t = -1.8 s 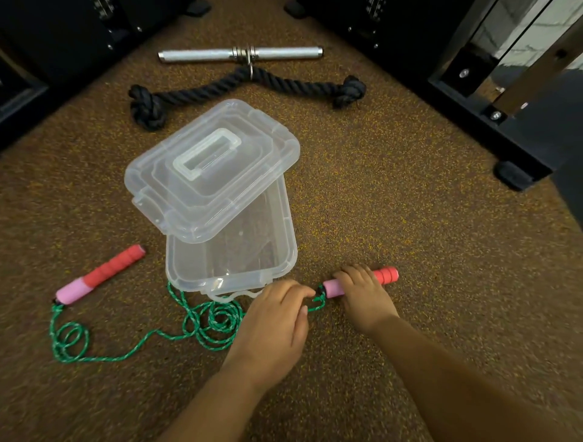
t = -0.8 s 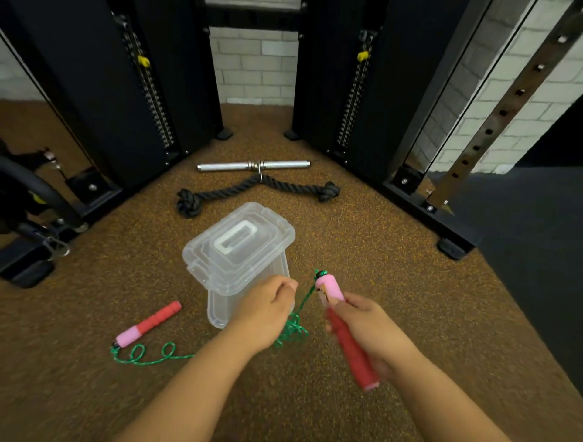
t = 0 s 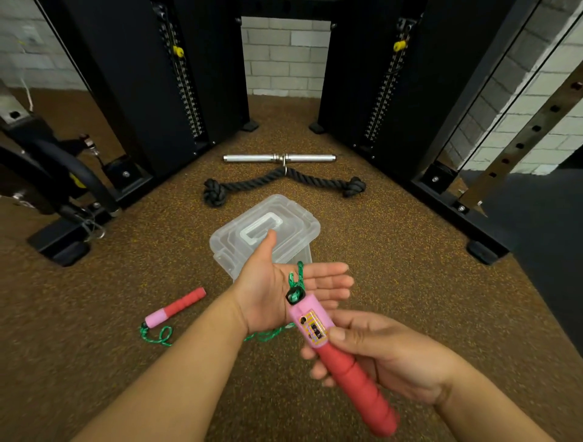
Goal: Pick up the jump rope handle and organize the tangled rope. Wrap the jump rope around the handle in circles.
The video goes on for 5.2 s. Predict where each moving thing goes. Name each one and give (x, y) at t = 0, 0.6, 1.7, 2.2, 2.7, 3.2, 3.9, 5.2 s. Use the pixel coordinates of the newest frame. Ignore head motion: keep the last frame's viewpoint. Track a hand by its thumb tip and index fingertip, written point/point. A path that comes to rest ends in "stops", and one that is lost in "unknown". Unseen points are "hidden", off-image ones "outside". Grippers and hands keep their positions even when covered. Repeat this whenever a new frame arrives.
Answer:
green jump rope with pink and red handles: (301, 303) (284, 338) (275, 350) (282, 310) (274, 314) (274, 327) (270, 312) (257, 300)
left hand: (279, 228)/(346, 275) (310, 256)/(345, 276) (309, 277)/(319, 315) (281, 237)/(310, 254) (280, 240)/(318, 274) (307, 258)/(320, 307) (287, 238)/(266, 267) (267, 229)/(255, 258)
right hand: (325, 334)/(297, 331) (302, 359)/(285, 353) (336, 284)/(323, 294) (306, 314)/(302, 333) (288, 316)/(301, 335) (318, 268)/(323, 290) (325, 285)/(311, 275) (342, 270)/(340, 269)

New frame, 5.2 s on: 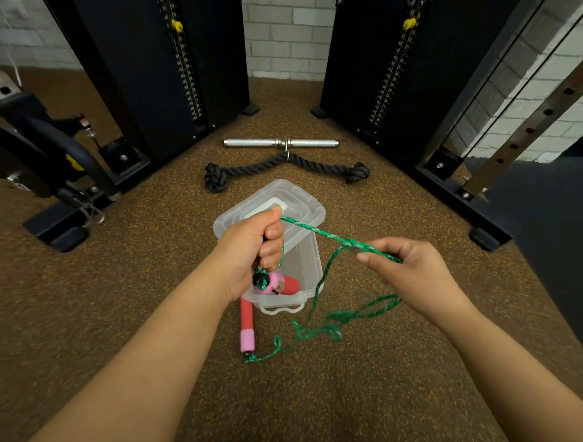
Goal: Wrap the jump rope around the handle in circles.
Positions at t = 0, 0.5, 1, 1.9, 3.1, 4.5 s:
green jump rope with pink and red handles: (271, 283) (274, 289) (282, 303) (296, 285) (269, 284) (294, 293)
left hand: (280, 210)/(270, 239) (293, 218)/(278, 248) (313, 234)/(289, 259) (305, 209)/(342, 258) (300, 212)/(287, 244) (329, 242)/(332, 263)
right hand: (357, 253)/(355, 252) (354, 263)/(345, 262) (364, 230)/(348, 247) (331, 248)/(337, 280) (354, 233)/(342, 242) (331, 265)/(320, 267)

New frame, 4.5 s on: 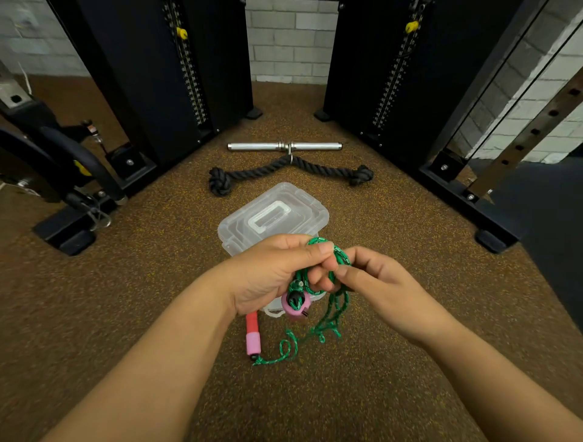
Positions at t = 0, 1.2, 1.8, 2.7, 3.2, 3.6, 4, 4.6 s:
green jump rope with pink and red handles: (298, 296) (296, 280) (288, 293) (289, 277) (303, 283) (287, 296) (291, 282) (282, 279)
left hand: (332, 246)/(335, 267) (312, 231)/(329, 226) (316, 235)/(326, 255) (294, 208)/(321, 214) (320, 222)/(343, 239) (330, 240)/(332, 262) (298, 200)/(300, 231) (288, 198)/(291, 227)
right hand: (334, 269)/(323, 271) (313, 289)/(311, 300) (361, 243)/(344, 243) (352, 251)/(339, 262) (332, 252)/(323, 270) (358, 237)/(355, 268) (339, 256)/(326, 271) (372, 236)/(368, 233)

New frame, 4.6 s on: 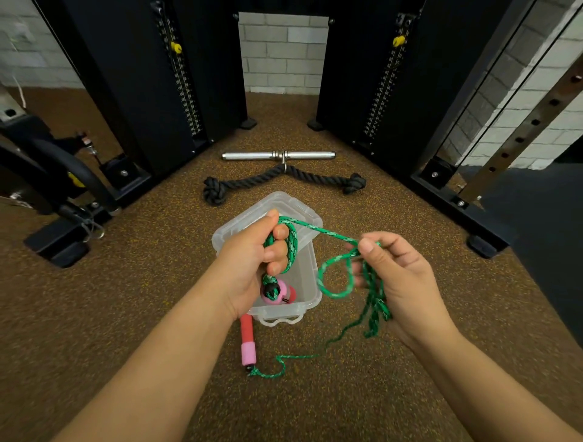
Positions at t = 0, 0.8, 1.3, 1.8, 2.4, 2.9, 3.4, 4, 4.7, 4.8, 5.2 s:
green jump rope with pink and red handles: (274, 289) (267, 284) (296, 290) (278, 268) (285, 312) (262, 270) (276, 290) (285, 307) (287, 275) (287, 283) (274, 311)
left hand: (279, 209)/(282, 237) (270, 209)/(276, 235) (310, 230)/(302, 261) (275, 214)/(304, 216) (331, 257)/(333, 280) (261, 199)/(269, 220) (300, 219)/(303, 245) (337, 269)/(337, 287) (290, 218)/(325, 225) (299, 224)/(328, 255) (332, 261)/(326, 279)
right hand: (361, 245)/(357, 242) (358, 270)/(346, 243) (315, 281)/(300, 271) (300, 307)/(302, 312) (348, 247)/(338, 270) (336, 272)/(329, 292) (319, 288)/(339, 232) (362, 238)/(350, 244) (300, 303)/(294, 310) (301, 292)/(296, 310) (351, 235)/(359, 271)

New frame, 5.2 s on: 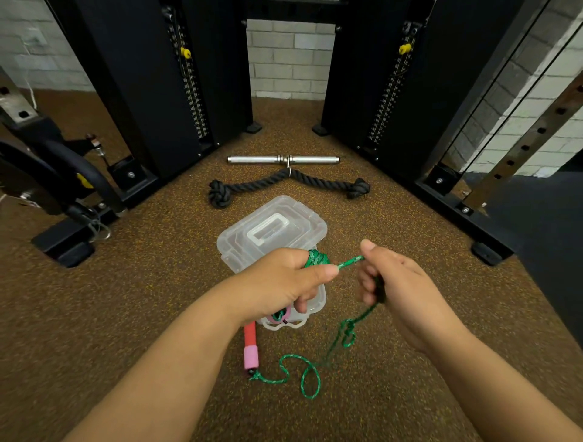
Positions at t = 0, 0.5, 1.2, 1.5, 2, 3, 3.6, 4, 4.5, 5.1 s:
green jump rope with pink and red handles: (281, 314) (274, 295) (266, 289) (288, 270) (303, 277) (258, 276) (278, 310) (292, 276) (308, 282) (291, 296)
left hand: (339, 265)/(332, 283) (307, 232)/(307, 257) (290, 221)/(293, 244) (254, 193)/(320, 215) (292, 218)/(328, 246) (258, 194)/(271, 229) (314, 226)/(307, 269) (294, 213)/(328, 233) (325, 238)/(337, 295) (311, 223)/(317, 257)
right hand: (359, 240)/(367, 276) (352, 270)/(343, 266) (387, 238)/(366, 259) (353, 266)/(337, 273) (330, 274)/(315, 282) (341, 291)/(337, 287) (328, 283)/(310, 270) (311, 301)/(312, 310) (351, 242)/(361, 282) (363, 240)/(351, 267)

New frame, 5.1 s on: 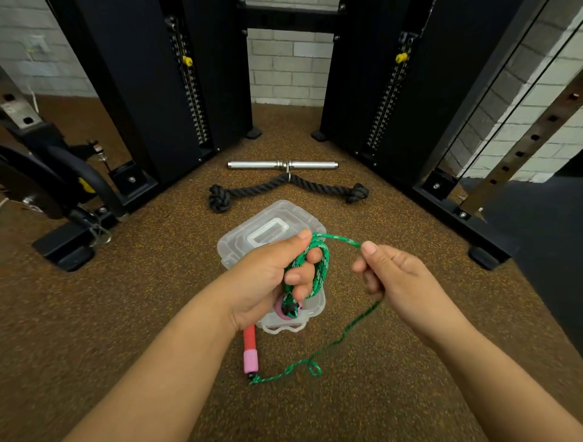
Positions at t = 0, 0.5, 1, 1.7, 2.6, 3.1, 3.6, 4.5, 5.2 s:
green jump rope with pink and red handles: (291, 299) (284, 259) (299, 285) (305, 304) (288, 259) (309, 288) (302, 289) (279, 269) (296, 268)
left hand: (311, 227)/(317, 261) (274, 208)/(309, 211) (295, 222)/(336, 287) (337, 276)/(343, 280) (254, 197)/(317, 229) (312, 228)/(330, 299) (323, 247)/(347, 268) (284, 214)/(315, 232) (295, 225)/(328, 232)
right hand: (362, 244)/(350, 271) (321, 296)/(300, 295) (349, 254)/(327, 270) (329, 290)/(321, 292) (302, 309)/(295, 325) (351, 256)/(341, 271) (365, 241)/(371, 278) (360, 284)/(358, 264) (340, 282)/(331, 299)

